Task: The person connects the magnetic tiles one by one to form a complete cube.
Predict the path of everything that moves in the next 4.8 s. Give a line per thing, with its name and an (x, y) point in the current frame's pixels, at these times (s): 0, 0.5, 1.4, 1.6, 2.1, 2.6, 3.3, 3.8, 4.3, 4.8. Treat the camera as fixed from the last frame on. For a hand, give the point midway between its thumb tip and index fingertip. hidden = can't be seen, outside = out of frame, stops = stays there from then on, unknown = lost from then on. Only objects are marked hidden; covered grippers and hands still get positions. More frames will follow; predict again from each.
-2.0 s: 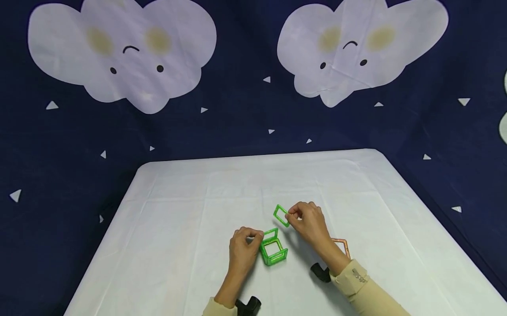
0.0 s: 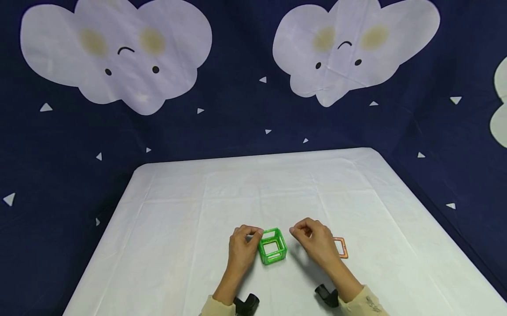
orange square magnetic tile: (337, 248) (337, 248) (337, 248) (337, 248) (336, 247) (336, 247) (336, 247) (334, 246) (323, 232) (301, 227)
right hand: (293, 231) (308, 229) (334, 236) (336, 240) (342, 248) (341, 248) (341, 248) (340, 247) (329, 235) (308, 230)

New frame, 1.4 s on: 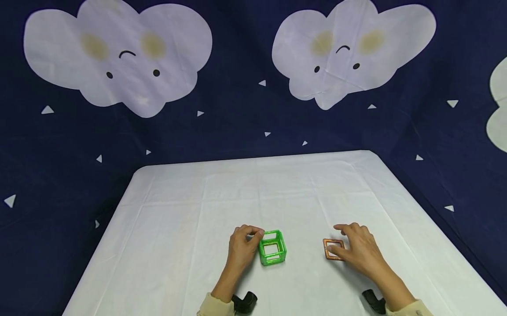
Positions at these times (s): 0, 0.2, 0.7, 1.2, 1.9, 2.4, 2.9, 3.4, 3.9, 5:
orange square magnetic tile: (334, 249) (334, 249) (335, 249) (335, 249) (335, 249) (333, 247) (322, 234) (300, 229) (282, 231) (270, 239)
right hand: (333, 238) (336, 242) (341, 250) (340, 250) (340, 250) (339, 249) (328, 237) (307, 231) (287, 234) (276, 243)

